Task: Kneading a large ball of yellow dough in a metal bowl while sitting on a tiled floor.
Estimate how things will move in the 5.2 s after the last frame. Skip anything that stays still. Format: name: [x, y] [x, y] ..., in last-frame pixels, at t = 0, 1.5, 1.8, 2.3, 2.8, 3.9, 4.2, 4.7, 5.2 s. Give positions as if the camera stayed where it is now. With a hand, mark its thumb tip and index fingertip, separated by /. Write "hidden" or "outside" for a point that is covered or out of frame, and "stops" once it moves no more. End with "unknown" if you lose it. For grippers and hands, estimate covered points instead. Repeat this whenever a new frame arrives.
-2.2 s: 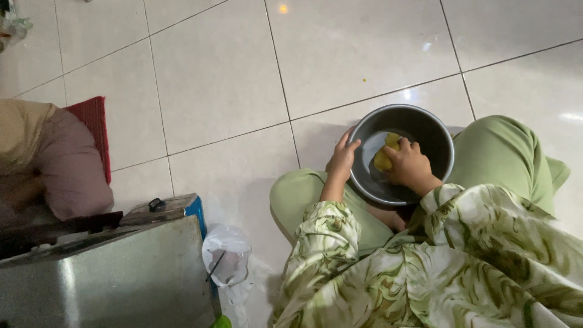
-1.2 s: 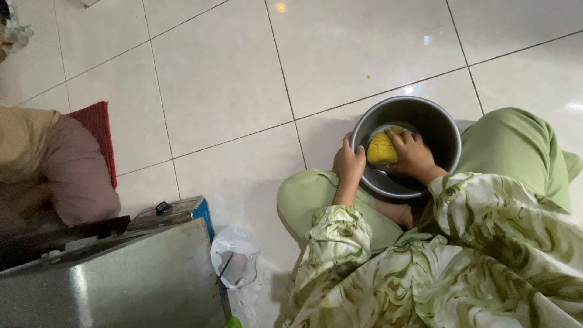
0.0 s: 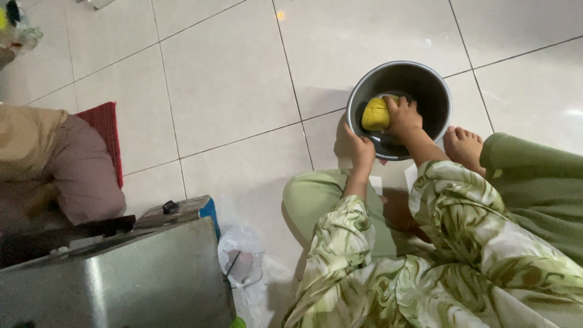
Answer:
round metal bowl: [399, 110] [399, 135] [395, 136] [397, 145] [409, 148] [409, 147] [405, 145] stops
yellow dough ball: [378, 114] [382, 135] [379, 137] [383, 145] [389, 159] [383, 152] [393, 147] [393, 146] [401, 141]
left hand: [363, 139]/[344, 125] [356, 160]/[343, 139] [357, 160]/[342, 140] [361, 168]/[338, 147] [363, 136]/[368, 111] [363, 133]/[362, 114] [360, 133]/[359, 115] [361, 133]/[361, 114] [365, 127]/[362, 115]
right hand: [386, 130]/[387, 98] [389, 144]/[383, 119] [390, 150]/[379, 122] [387, 162]/[380, 128] [396, 172]/[383, 143] [391, 164]/[382, 139] [408, 156]/[401, 125] [394, 164]/[394, 137] [408, 159]/[396, 125]

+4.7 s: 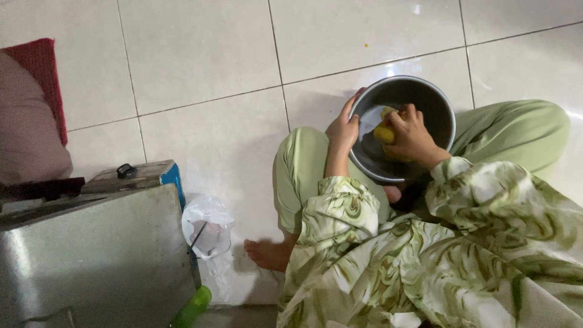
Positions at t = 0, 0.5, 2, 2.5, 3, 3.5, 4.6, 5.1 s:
yellow dough ball: [386, 130] [398, 126] [381, 130] [383, 122] [398, 135] [395, 129] [381, 129] [380, 128]
right hand: [386, 148]/[388, 121] [403, 145]/[395, 108] [393, 156]/[393, 121] [378, 134]/[380, 99] [398, 156]/[398, 122] [399, 146]/[392, 113] [381, 141]/[392, 121] [396, 148]/[389, 121]

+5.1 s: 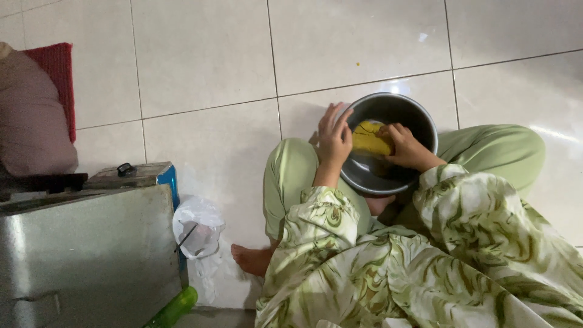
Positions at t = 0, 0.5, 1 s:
yellow dough ball: [371, 138] [373, 137] [368, 151]
left hand: [346, 124]/[354, 108] [362, 154]/[370, 118] [355, 126]/[367, 127]
right hand: [386, 159]/[380, 132] [376, 155]/[376, 122] [380, 175]/[363, 144]

